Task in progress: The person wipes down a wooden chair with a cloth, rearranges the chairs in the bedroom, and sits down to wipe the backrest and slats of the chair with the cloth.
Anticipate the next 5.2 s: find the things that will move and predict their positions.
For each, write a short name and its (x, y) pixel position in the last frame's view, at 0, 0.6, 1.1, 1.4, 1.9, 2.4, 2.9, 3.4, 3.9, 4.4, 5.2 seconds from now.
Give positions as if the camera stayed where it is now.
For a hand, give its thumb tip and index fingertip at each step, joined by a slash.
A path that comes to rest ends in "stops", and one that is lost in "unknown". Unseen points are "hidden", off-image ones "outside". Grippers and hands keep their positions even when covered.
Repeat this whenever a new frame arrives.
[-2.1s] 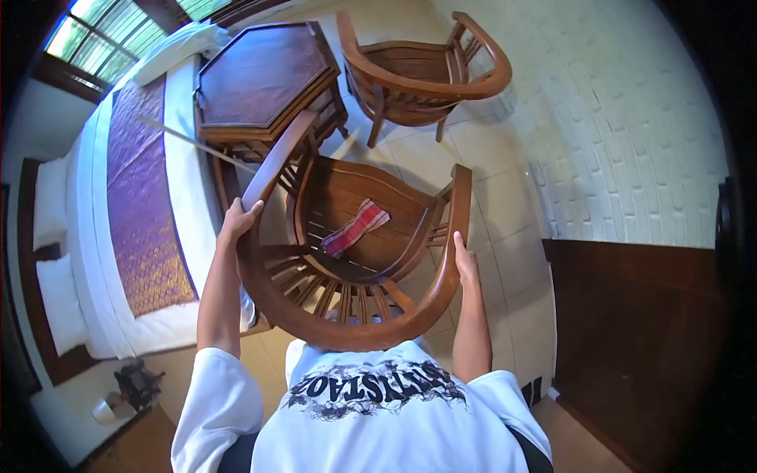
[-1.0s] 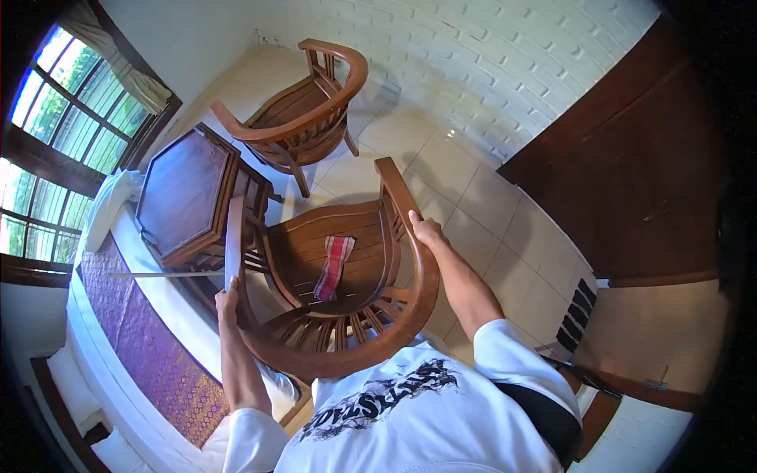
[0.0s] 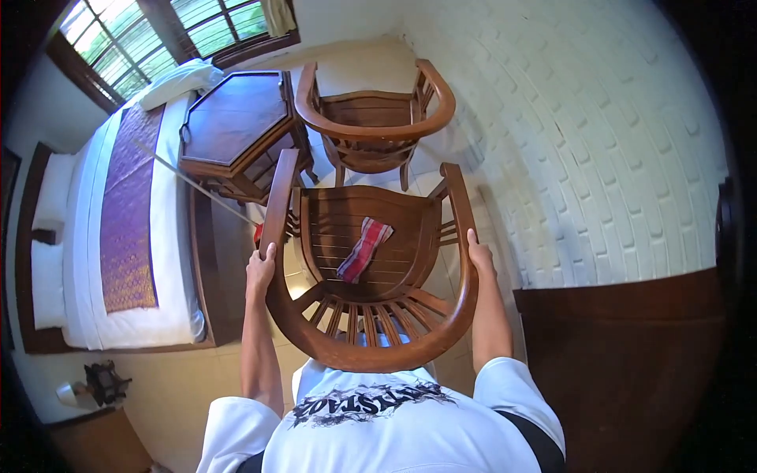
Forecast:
wooden armchair with curved slatted back: (367, 260) (378, 280) (394, 295) (414, 301) (424, 307) (429, 313) (436, 315) (438, 315) (438, 309) (441, 306) (458, 273)
left hand: (268, 246)/(262, 258) (281, 311)/(279, 320) (313, 351)/(314, 358) (355, 368)/(354, 375) (387, 387)/(386, 392) (398, 397)/(399, 401) (421, 403)/(423, 405) (424, 398)/(422, 406) (458, 330)/(450, 345) (493, 229)/(482, 247) (475, 244)/(480, 254)
right hand: (466, 230)/(473, 252) (465, 226)/(472, 241) (471, 227)/(479, 240) (475, 222)/(482, 233) (473, 225)/(481, 231) (476, 236)/(483, 238) (516, 264)/(513, 271) (516, 262)/(517, 267) (514, 253)/(513, 256) (515, 192)/(518, 198) (449, 140)/(451, 148)

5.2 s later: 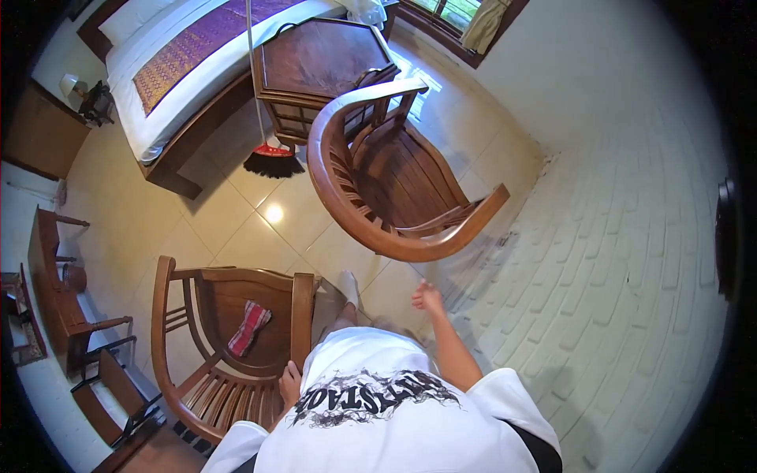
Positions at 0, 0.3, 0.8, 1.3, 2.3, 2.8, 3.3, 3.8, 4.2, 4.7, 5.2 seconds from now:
wooden armchair with curved slatted back: (396, 177) (396, 177) (396, 183) (396, 184) (385, 183) (365, 187) (342, 197) (322, 199) (306, 202) (292, 206) (286, 212)
left hand: (290, 363)/(290, 372) (265, 282)/(271, 290) (326, 115)/(317, 120) (360, 101)/(341, 107) (356, 94)/(339, 103) (338, 92)/(320, 100) (314, 99)/(298, 104) (302, 97)/(287, 101) (290, 96)/(277, 100) (274, 105)/(261, 108) (265, 110)/(253, 112)
right hand: (419, 281)/(413, 288) (464, 242)/(446, 246) (473, 229)/(465, 243) (473, 229)/(463, 245) (451, 238)/(433, 259) (420, 248)/(399, 268) (389, 267)/(366, 282) (344, 279)/(322, 291) (320, 283)/(302, 294) (297, 289)/(280, 299) (294, 289)/(278, 298)

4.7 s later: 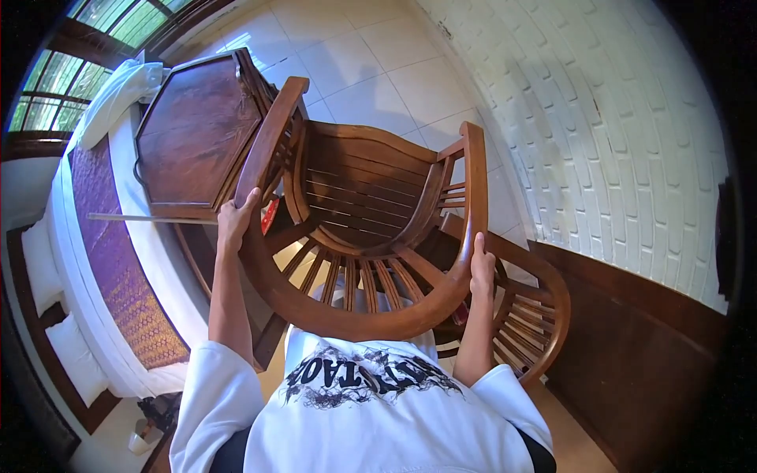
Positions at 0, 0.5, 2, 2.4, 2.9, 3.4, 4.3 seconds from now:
wooden armchair with curved slatted back: (361, 210) (366, 220) (366, 228) (362, 230) (370, 226) (367, 234) (351, 279)
left hand: (252, 194)/(245, 212) (251, 208)/(243, 224) (250, 219)/(242, 235) (251, 217)/(242, 233) (250, 204)/(239, 221) (250, 212)/(238, 226) (241, 259)/(234, 270)
right hand: (477, 235)/(470, 256) (477, 238)/(469, 258) (476, 248)/(468, 268) (476, 248)/(468, 270) (472, 251)/(462, 272) (472, 256)/(460, 276) (458, 296)/(449, 308)

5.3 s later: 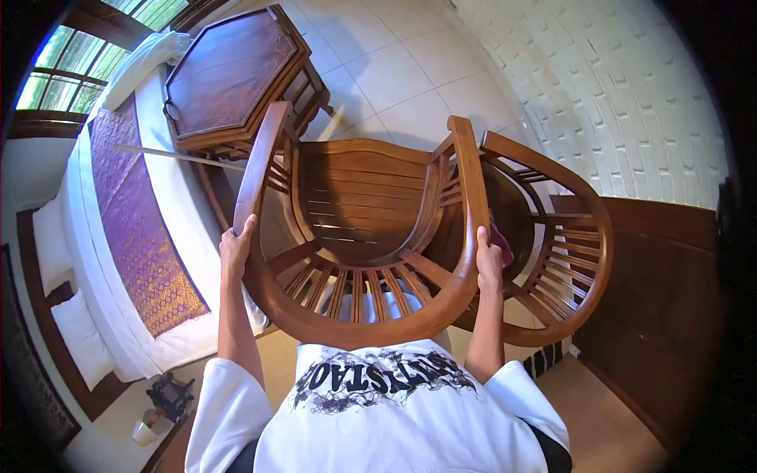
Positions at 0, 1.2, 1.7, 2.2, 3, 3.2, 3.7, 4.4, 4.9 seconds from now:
wooden armchair with curved slatted back: (361, 222) (319, 252) (304, 240) (302, 231) (294, 230) (298, 224) (318, 215) (307, 209) (323, 219)
left hand: (250, 218)/(241, 236) (223, 271)/(221, 284) (205, 258)/(206, 272) (202, 247)/(201, 260) (227, 330)/(239, 315) (288, 347)/(301, 336) (288, 343)/(296, 330) (288, 348)/(294, 338) (303, 377)/(302, 370)
right hand: (480, 228)/(474, 248) (433, 236)/(435, 252) (416, 214)/(416, 231) (414, 202)/(416, 218) (412, 186)/(408, 201) (406, 175)/(396, 193) (438, 181)/(438, 199) (458, 186)/(462, 193) (447, 174)/(452, 174)

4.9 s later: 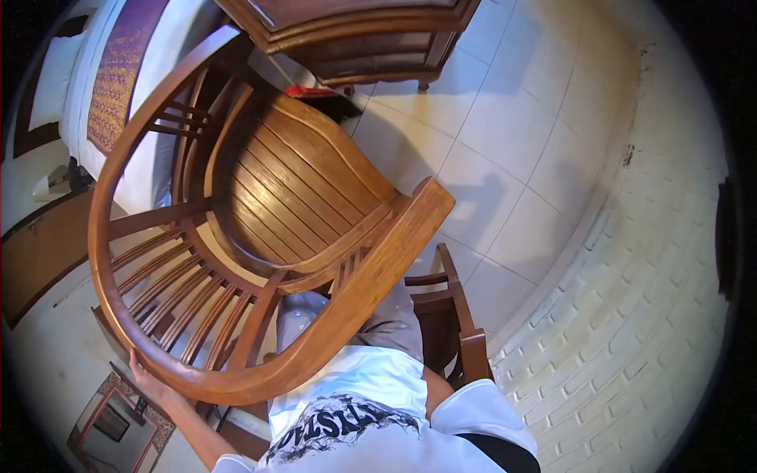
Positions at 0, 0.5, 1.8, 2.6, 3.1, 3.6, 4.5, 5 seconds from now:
wooden armchair with curved slatted back: (272, 207) (270, 217) (240, 231) (225, 228) (203, 253) (233, 272) (249, 289) (248, 296)
left hand: (128, 354)/(133, 341) (135, 361)/(139, 349) (143, 360)/(147, 346) (147, 360)/(147, 345) (161, 375)/(152, 356) (197, 395)/(184, 375) (217, 390)/(186, 382) (218, 394)/(189, 383)
right hand: (424, 287)/(428, 289) (410, 307)/(419, 306) (452, 348)/(466, 361) (453, 336)/(474, 346) (467, 270)/(485, 236) (417, 278)/(416, 257) (385, 211)/(396, 196) (393, 226)/(400, 216)

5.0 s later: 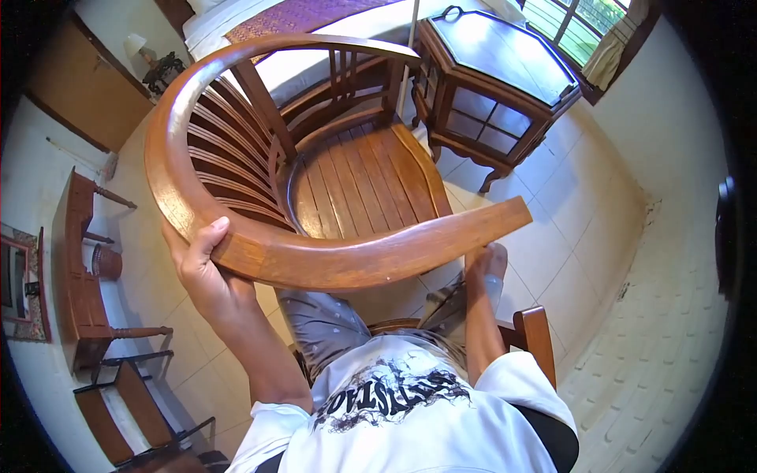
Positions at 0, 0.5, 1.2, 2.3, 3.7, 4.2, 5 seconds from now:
wooden armchair with curved slatted back: (337, 183) (341, 189) (357, 245) (311, 232) (338, 206) (341, 195) (346, 197)
left hand: (214, 226)/(179, 192) (187, 214)/(167, 184) (155, 164)/(143, 145) (154, 133)/(162, 110) (132, 162)/(134, 149) (128, 170)/(129, 161) (125, 200)/(115, 208)
right hand: (463, 241)/(470, 237) (472, 242)/(481, 242) (471, 257)/(488, 251) (447, 379)/(455, 370) (450, 233)/(456, 229) (450, 232)/(454, 223) (458, 229)/(459, 223)

